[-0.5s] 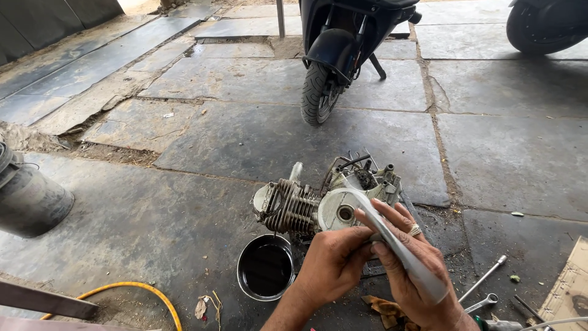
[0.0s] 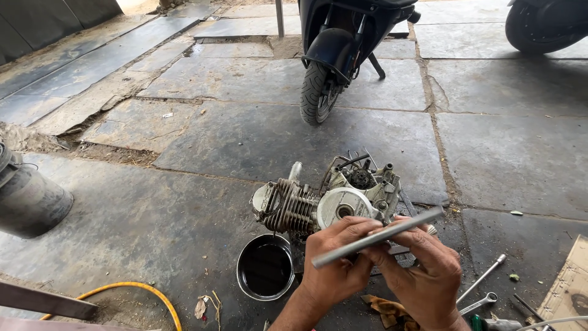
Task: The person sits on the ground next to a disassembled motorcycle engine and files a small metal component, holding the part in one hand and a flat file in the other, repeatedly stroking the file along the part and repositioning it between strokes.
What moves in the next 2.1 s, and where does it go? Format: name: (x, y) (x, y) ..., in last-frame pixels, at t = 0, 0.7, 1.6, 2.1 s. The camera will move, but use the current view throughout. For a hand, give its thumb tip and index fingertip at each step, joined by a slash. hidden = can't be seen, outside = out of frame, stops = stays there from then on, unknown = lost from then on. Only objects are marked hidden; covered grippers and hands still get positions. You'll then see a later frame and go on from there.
metal T-handle wrench: (378, 237) (382, 243) (395, 234) (393, 237)
right hand: (365, 249)/(376, 231) (369, 253)/(373, 234) (368, 244)/(374, 221) (377, 244)/(375, 221)

